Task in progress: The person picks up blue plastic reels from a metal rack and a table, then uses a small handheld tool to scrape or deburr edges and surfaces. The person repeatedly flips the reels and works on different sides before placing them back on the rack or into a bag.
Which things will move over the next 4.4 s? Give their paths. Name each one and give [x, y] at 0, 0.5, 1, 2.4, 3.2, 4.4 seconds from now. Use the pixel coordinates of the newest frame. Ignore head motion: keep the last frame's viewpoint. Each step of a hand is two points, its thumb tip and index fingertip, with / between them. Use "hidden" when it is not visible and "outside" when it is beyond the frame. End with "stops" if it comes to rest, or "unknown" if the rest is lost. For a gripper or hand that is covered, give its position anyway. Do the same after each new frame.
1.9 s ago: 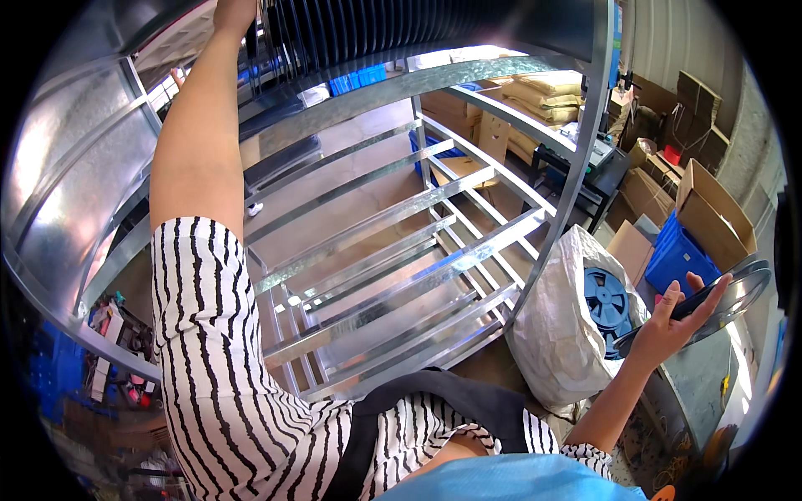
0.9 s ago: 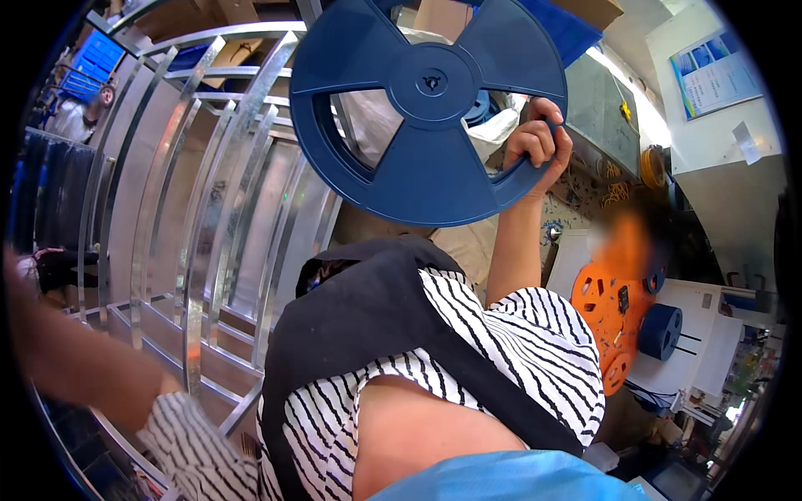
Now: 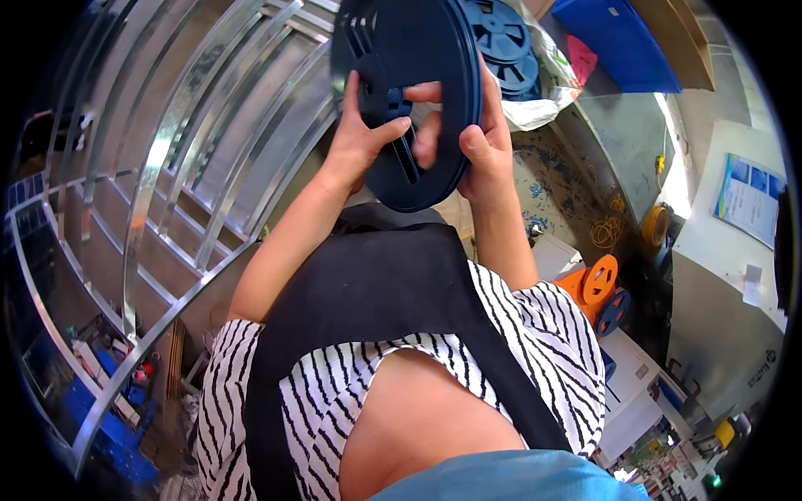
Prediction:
blue plastic reel: [424, 95] [474, 164] [488, 155] [382, 118] [247, 227] [230, 277]
blue plastic reel: [396, 98] [284, 183] [256, 216] [208, 248] hidden hidden
left hand: [410, 125]/[358, 79] [257, 215]/[319, 185] [231, 255]/[285, 208] [214, 283]/[232, 230] [237, 276]/[283, 208] [244, 341]/[261, 269]
right hand: [484, 126]/[466, 57] [517, 155]/[500, 148] [577, 217]/[563, 207] [510, 160]/[495, 154] [322, 293]/[301, 269] [344, 212]/[336, 159]

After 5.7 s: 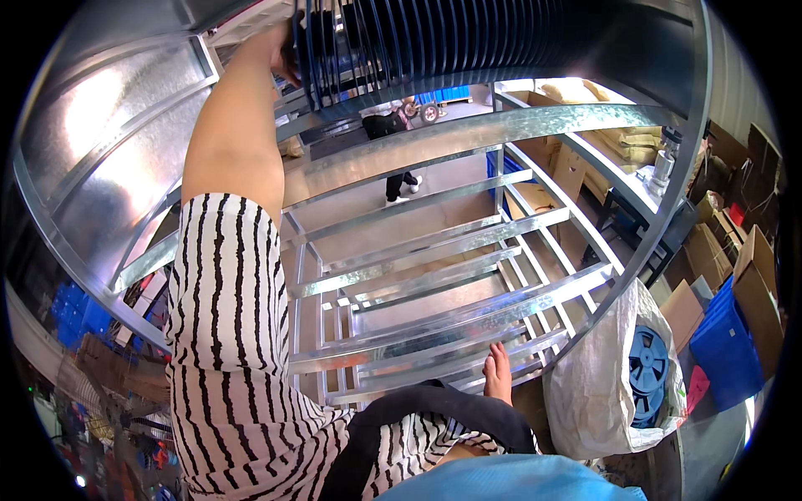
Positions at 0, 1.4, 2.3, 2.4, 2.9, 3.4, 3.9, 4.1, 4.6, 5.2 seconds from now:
left hand: [304, 15]/[317, 40] [660, 450]/[681, 461] [538, 467]/[552, 462] [560, 495]/[574, 489] outside outside unknown
right hand: [489, 358]/[491, 344] [552, 493]/[555, 487] outside outside unknown

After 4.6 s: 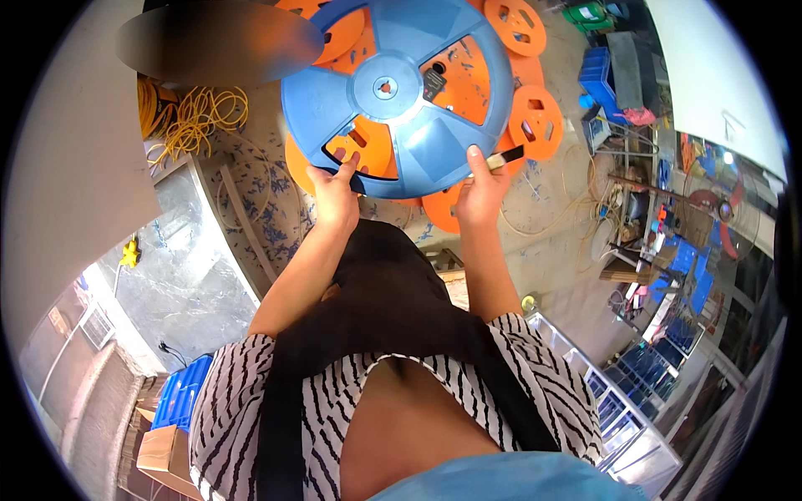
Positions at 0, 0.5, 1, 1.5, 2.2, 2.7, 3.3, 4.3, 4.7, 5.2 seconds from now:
blue plastic reel: [385, 88] [446, 219] [428, 246] [396, 254] [412, 243] [370, 207] [380, 238] [396, 206] [385, 257] [374, 266]
small scraper knife with pale handle: [499, 159] [454, 295] [405, 404] [360, 404] [369, 399] [449, 382] [411, 458] [436, 422] [403, 369] [395, 360]
left hand: [350, 156]/[325, 142] [379, 174]/[374, 166] [374, 224]/[370, 219] [344, 230]/[342, 224] [353, 220]/[348, 216] [380, 129]/[388, 101] [429, 179]/[446, 159] [318, 152]/[314, 104] [293, 202]/[278, 188] [280, 216]/[267, 201]
right hand: [476, 151]/[479, 139] [574, 345]/[571, 310] [412, 351]/[401, 351] [368, 355]/[367, 354] [370, 348]/[368, 350] [435, 330]/[434, 324] [421, 392]/[428, 385] [438, 355]/[454, 354] [391, 313]/[401, 311] [385, 305]/[393, 303]

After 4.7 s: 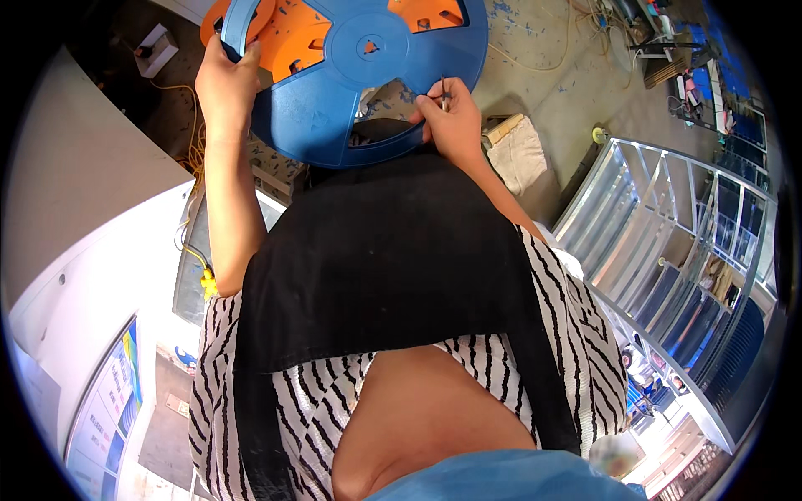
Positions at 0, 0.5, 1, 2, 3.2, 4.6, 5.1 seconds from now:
blue plastic reel: [370, 48] [359, 55] [356, 52] outside outside [200, 53] [211, 24]
small scraper knife with pale handle: [442, 99] [433, 101] [425, 103] [508, 64] [510, 75] outside outside
left hand: [261, 40]/[249, 46] [256, 52]/[245, 54] [258, 54]/[247, 57] [343, 46]/outside [238, 28]/outside [208, 108]/[259, 35] [218, 85]/[273, 23]
right hand: [419, 98]/[430, 96] [411, 99]/[419, 97] [411, 100]/[419, 100] [485, 39]/[489, 40] [529, 58]/[498, 51] outside/[314, 19] outside/[318, 21]

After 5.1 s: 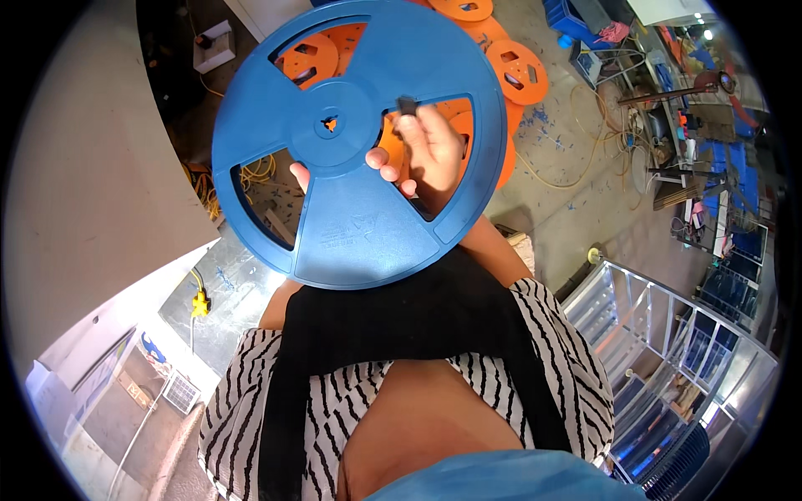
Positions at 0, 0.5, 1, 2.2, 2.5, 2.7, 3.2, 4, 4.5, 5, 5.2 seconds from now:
blue plastic reel: [330, 125] [320, 145] [348, 147] [364, 157] stops
blue plastic reel: hidden hidden outside [383, 23] [457, 40] [496, 57] [573, 107] [612, 152] [584, 215] [592, 213] [600, 222]
small scraper knife with pale handle: [409, 115] [463, 179] [461, 205] [480, 194] [527, 185] [563, 197] [615, 247] [563, 183] [586, 258] [577, 240] [573, 243]
left hand: [298, 150]/[360, 116] [328, 165]/[304, 140] [357, 146]/[333, 121] [390, 126]/[389, 101] [428, 165]/[437, 143] [450, 183]/[465, 164] [491, 215]/[515, 202] [518, 225]/[532, 217] [498, 200]/[483, 206] [479, 237]/[472, 232] [491, 250]/[478, 241]
right hand: [408, 117]/[396, 133] [459, 181]/[454, 188] [459, 203]/[454, 209] [479, 191]/[473, 195] [531, 177]/[523, 176] [570, 189]/[560, 185] [607, 236]/[607, 229] [550, 181]/[560, 171] [601, 249]/[593, 245] [592, 222]/[575, 226] [585, 223]/[571, 228]

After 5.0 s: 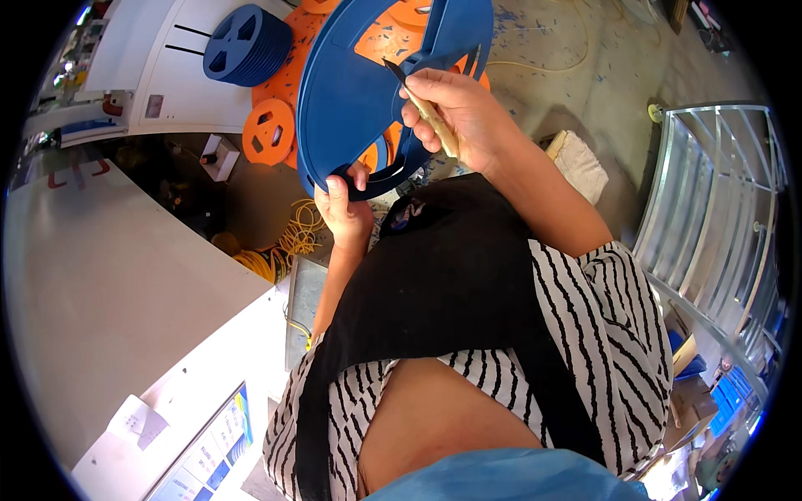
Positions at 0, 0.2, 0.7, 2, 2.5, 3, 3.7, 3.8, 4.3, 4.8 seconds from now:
blue plastic reel: [407, 69] [420, 68] [420, 72] [404, 84] [349, 89] [371, 94] [357, 96] [300, 105] [330, 161] [330, 153]
small scraper knife with pale handle: [420, 103] [433, 106] [449, 108] [478, 124] [474, 99] [469, 70] [480, 70] [492, 94] [476, 141] [446, 131]
left hand: [327, 174]/[349, 170] [337, 178]/[359, 173] [330, 175]/[352, 168] [290, 154]/[328, 160] [276, 164]/[302, 174] [293, 161]/[317, 176] [277, 179]/[303, 185] [244, 204]/[272, 201] [360, 183]/[349, 176] [282, 104]/[261, 96]
right hand: [412, 76]/[405, 94] [421, 80]/[415, 97] [443, 83]/[436, 101] [486, 121]/[491, 123] [517, 76]/[509, 81] [469, 58]/[458, 61] [481, 73]/[478, 67] [492, 89]/[490, 87] [471, 123]/[473, 129] [444, 127]/[447, 132]

